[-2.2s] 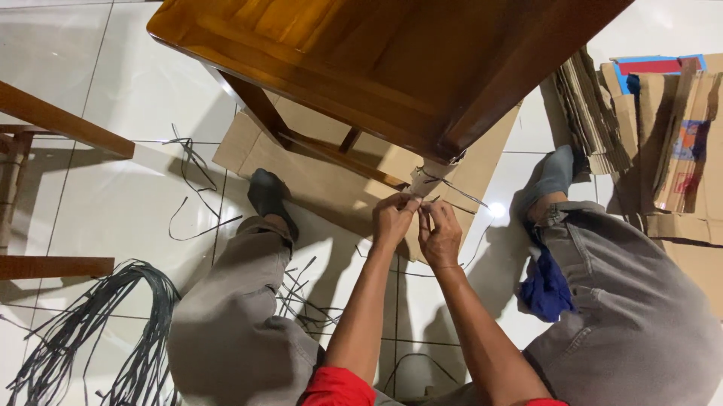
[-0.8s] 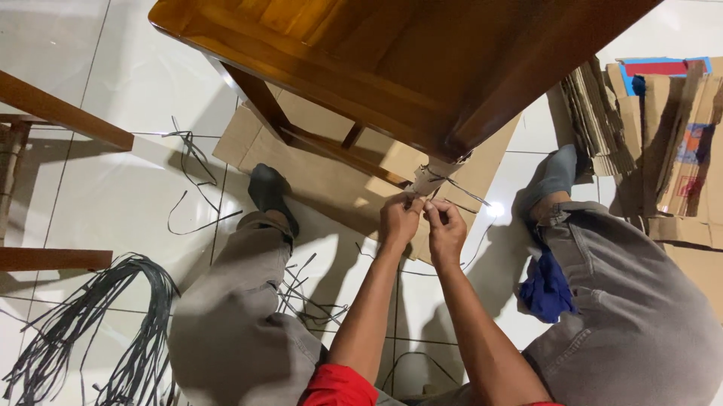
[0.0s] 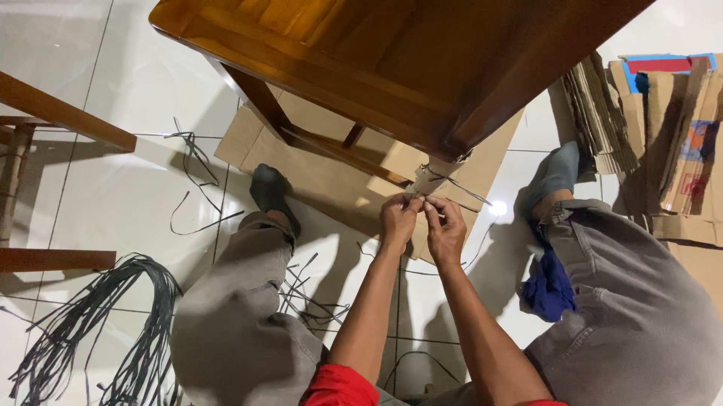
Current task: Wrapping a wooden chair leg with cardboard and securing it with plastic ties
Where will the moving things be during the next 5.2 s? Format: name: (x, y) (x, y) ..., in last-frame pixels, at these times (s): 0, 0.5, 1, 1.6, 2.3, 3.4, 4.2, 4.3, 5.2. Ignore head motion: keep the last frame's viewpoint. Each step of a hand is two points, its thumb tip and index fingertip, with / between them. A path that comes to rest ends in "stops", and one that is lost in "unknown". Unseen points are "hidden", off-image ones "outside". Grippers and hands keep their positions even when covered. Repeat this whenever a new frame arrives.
left hand: (419, 200)/(419, 204) (416, 208)/(424, 205) (423, 206)/(425, 203) (418, 199)/(416, 199) (435, 208)/(432, 202) (411, 203)/(409, 206) (370, 249)/(372, 246) (369, 248)/(372, 246) (399, 261)/(399, 259)
right hand: (427, 203)/(429, 198) (423, 205)/(426, 201) (428, 203)/(426, 205) (440, 203)/(442, 202) (432, 212)/(431, 214) (418, 233)/(415, 239) (428, 261)/(426, 252) (417, 267)/(414, 258) (401, 274)/(403, 275)

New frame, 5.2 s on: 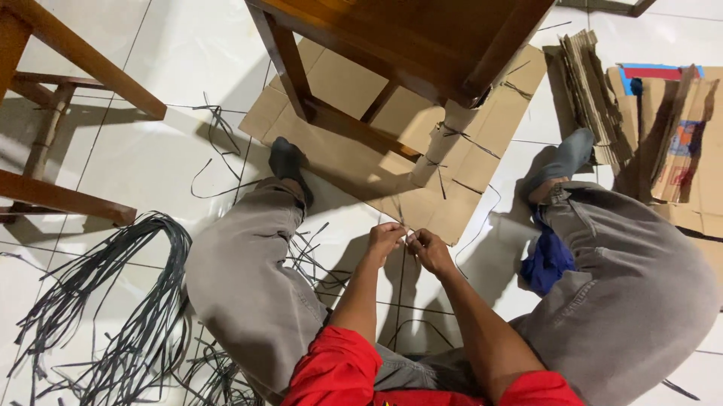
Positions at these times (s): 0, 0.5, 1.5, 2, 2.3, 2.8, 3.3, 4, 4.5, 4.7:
black plastic tie: (407, 231) (401, 225) (418, 185) (433, 194) (436, 182) (432, 193) (430, 193) (423, 194) (420, 195) (425, 189)
left hand: (404, 230)/(405, 230) (396, 213)/(397, 214) (407, 186)/(406, 178) (430, 196)/(431, 188) (430, 181)/(432, 179) (424, 189)/(427, 190) (418, 194)/(418, 198) (426, 203)/(426, 201) (421, 201)/(422, 197) (421, 202)/(421, 198)
right hand: (406, 241)/(407, 243) (402, 237)/(404, 238) (485, 209)/(483, 206) (452, 196)/(451, 196) (445, 186)/(446, 188) (440, 198)/(439, 193) (440, 198)/(442, 201) (421, 211)/(421, 209) (418, 216)/(417, 210) (430, 199)/(430, 196)

